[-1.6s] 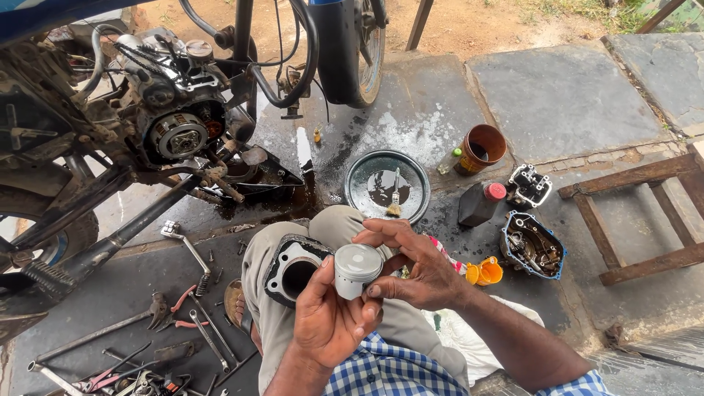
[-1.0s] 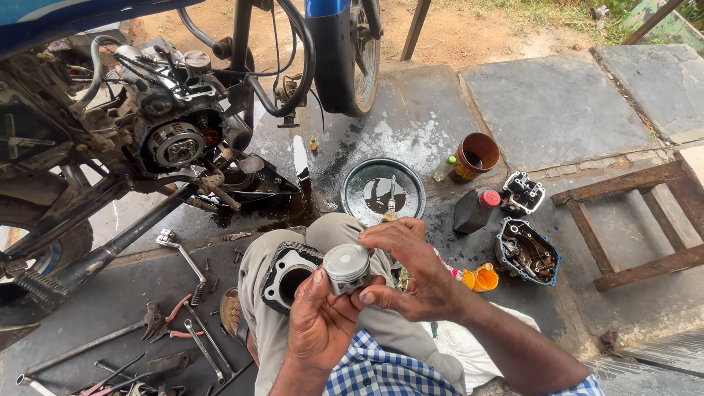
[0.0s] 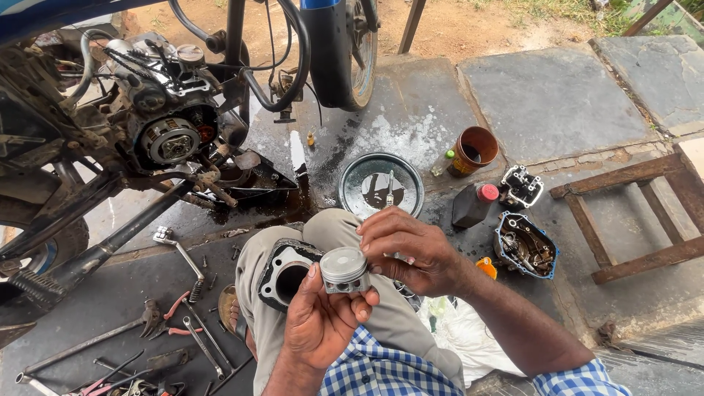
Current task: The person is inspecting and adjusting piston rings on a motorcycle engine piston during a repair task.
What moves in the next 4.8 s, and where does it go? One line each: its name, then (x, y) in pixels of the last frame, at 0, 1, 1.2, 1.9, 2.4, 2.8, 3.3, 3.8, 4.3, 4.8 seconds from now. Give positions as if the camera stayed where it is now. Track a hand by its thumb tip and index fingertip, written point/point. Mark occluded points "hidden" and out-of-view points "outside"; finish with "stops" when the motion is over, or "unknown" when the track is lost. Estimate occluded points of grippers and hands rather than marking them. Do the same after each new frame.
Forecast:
silver engine piston with rings: (344, 271) (341, 271) (342, 270) (348, 270) (348, 271) (343, 274) (342, 281) (339, 280) (333, 290) (328, 300)
left hand: (311, 264)/(356, 264) (306, 266)/(350, 263) (307, 265)/(353, 263) (312, 266)/(358, 266) (314, 269)/(358, 266) (308, 269)/(356, 268) (306, 274)/(353, 273) (306, 276)/(344, 267) (300, 277)/(347, 273) (296, 281)/(351, 281)
right hand: (370, 276)/(369, 259) (368, 284)/(366, 268) (367, 285)/(364, 270) (366, 297)/(373, 267) (371, 286)/(375, 270) (379, 279)/(374, 271) (371, 293)/(373, 278) (369, 295)/(372, 275) (368, 312)/(368, 286) (368, 334)/(359, 296)

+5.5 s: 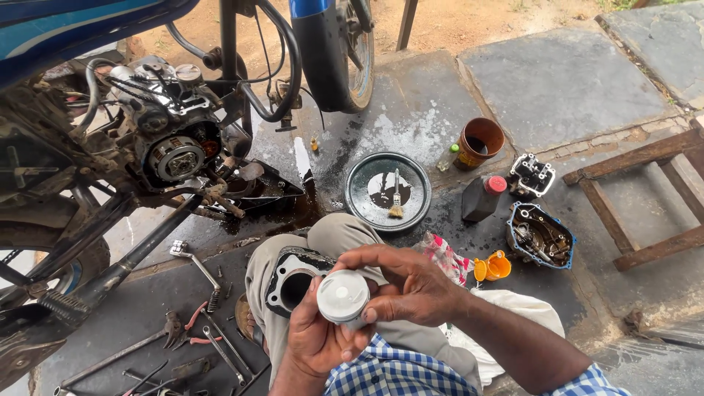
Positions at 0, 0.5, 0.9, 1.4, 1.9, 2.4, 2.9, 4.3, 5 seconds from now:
silver engine piston with rings: (344, 298) (352, 272) (360, 269) (359, 272) (359, 274) (363, 278) (362, 283) (367, 286) (368, 292)
left hand: (311, 278)/(355, 272) (337, 292)/(347, 255) (356, 293)/(346, 253) (364, 296)/(344, 258) (368, 297)/(347, 261) (377, 303)/(353, 264) (376, 301)/(349, 270) (377, 303)/(354, 281) (377, 307)/(355, 286)
right hand: (369, 313)/(345, 259) (375, 292)/(361, 223) (373, 298)/(359, 224) (371, 295)/(360, 217) (373, 301)/(354, 218) (380, 306)/(353, 228) (374, 302)/(350, 246) (384, 309)/(358, 263) (387, 315)/(361, 269)

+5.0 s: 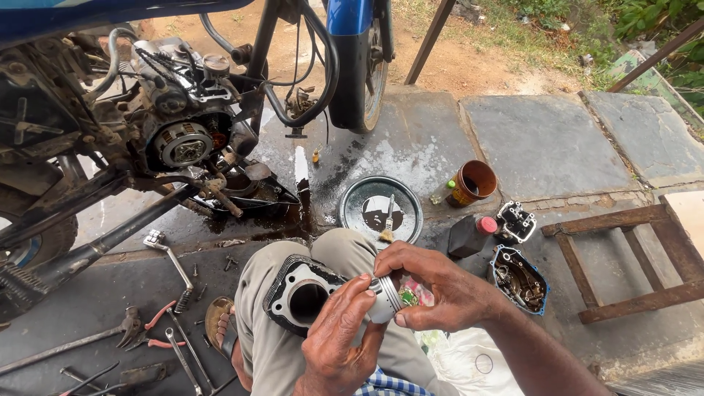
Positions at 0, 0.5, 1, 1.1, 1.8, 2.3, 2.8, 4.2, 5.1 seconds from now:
silver engine piston with rings: (382, 299) (372, 301) (366, 327) (372, 322) (368, 277) (373, 276) (373, 287) (371, 292) (351, 285)
left hand: (385, 316)/(372, 291) (373, 319)/(358, 296) (338, 340)/(341, 320) (345, 340)/(348, 315) (367, 300)/(352, 261) (372, 299)/(356, 259) (375, 310)/(357, 271) (373, 317)/(356, 272) (331, 293)/(362, 276)
right hand: (400, 324)/(377, 276) (392, 322)/(369, 276) (392, 320)/(377, 276) (392, 315)/(379, 275) (389, 302)/(373, 238) (387, 299)/(370, 238) (396, 316)/(370, 249) (392, 316)/(364, 249) (401, 285)/(373, 220)

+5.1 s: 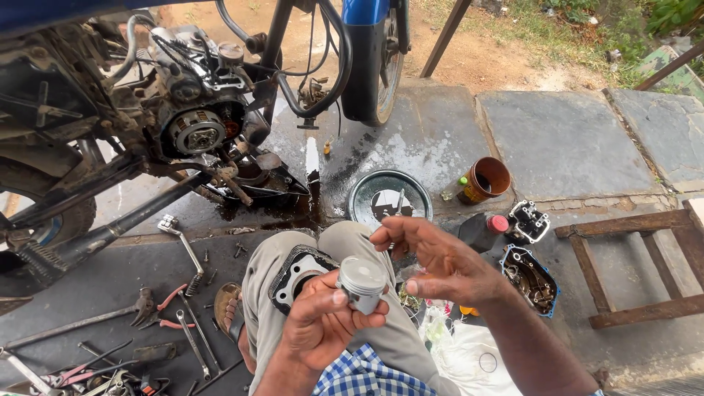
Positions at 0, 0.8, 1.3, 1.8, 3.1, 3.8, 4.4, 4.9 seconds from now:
left hand: (341, 292)/(372, 276) (328, 283)/(372, 278) (328, 284)/(369, 279) (329, 284)/(371, 280) (369, 292)/(354, 256) (379, 295)/(355, 254) (378, 296)/(351, 256) (375, 294)/(348, 257)
right hand: (410, 289)/(385, 221) (387, 287)/(362, 228) (380, 285)/(359, 228) (384, 280)/(358, 227) (383, 281)/(369, 219) (381, 291)/(362, 221) stops

